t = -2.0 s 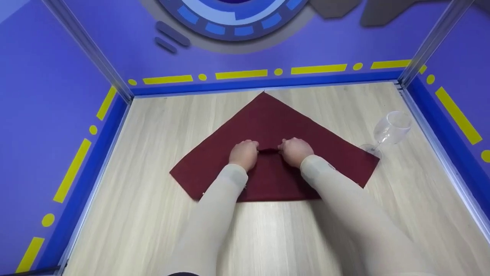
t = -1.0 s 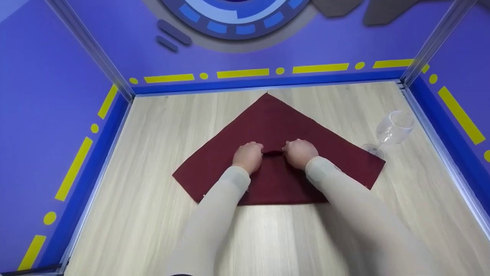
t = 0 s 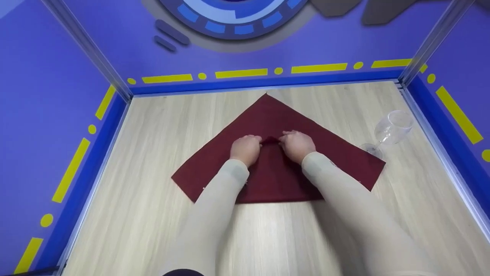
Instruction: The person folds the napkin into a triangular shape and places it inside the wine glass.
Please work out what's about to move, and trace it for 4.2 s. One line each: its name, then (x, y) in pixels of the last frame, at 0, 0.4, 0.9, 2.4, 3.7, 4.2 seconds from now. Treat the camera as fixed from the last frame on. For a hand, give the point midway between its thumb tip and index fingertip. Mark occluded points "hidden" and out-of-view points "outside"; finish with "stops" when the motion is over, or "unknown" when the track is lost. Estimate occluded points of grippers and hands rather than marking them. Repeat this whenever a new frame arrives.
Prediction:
dark red cloth napkin: (273, 156) (273, 156) (273, 157) (273, 161) stops
left hand: (263, 149) (266, 150) (266, 152) (266, 153) (264, 160) (265, 151)
right hand: (282, 145) (280, 148) (281, 150) (283, 150) (285, 155) (283, 147)

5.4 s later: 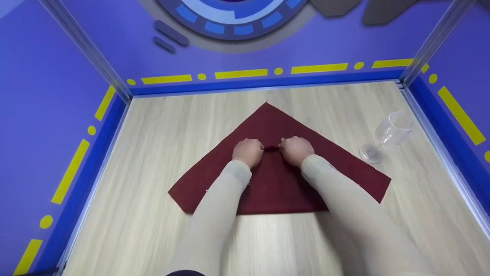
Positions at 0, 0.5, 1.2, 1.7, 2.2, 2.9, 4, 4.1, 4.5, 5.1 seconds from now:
dark red cloth napkin: (273, 166) (273, 168) (274, 166) (274, 168) (275, 172) (275, 170) (275, 173) stops
left hand: (264, 156) (264, 156) (264, 151) (263, 151) (265, 154) (264, 150) (265, 149) (265, 149) (265, 151) (263, 146)

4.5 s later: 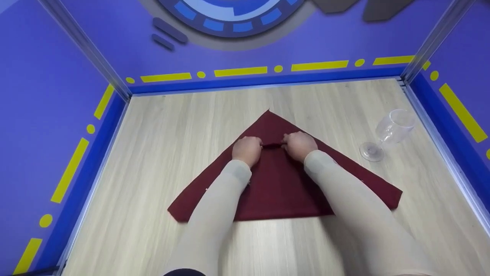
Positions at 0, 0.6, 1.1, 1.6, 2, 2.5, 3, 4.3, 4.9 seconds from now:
left hand: (264, 149) (263, 144) (262, 148) (263, 144) (261, 145) (260, 146) (260, 141) (260, 135) (258, 130)
right hand: (285, 148) (283, 141) (285, 147) (288, 142) (286, 144) (290, 145) (287, 140) (290, 134) (293, 128)

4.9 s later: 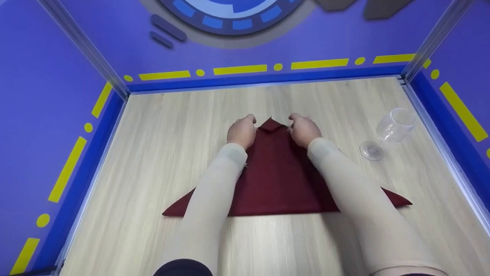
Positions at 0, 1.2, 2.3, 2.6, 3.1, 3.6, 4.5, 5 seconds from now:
dark red cloth napkin: (276, 176) (276, 175) (276, 174) (275, 170) (274, 169) (272, 165) (269, 155) (268, 153)
left hand: (258, 128) (265, 160) (267, 170) (266, 166) (263, 181) (262, 177) (259, 166) (257, 163)
right hand: (292, 126) (291, 156) (291, 170) unknown

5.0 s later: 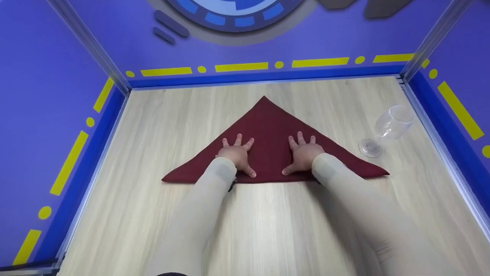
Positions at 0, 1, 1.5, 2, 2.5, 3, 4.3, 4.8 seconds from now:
dark red cloth napkin: (269, 149) (271, 144) (270, 143) (269, 140) (270, 140) (270, 136) stops

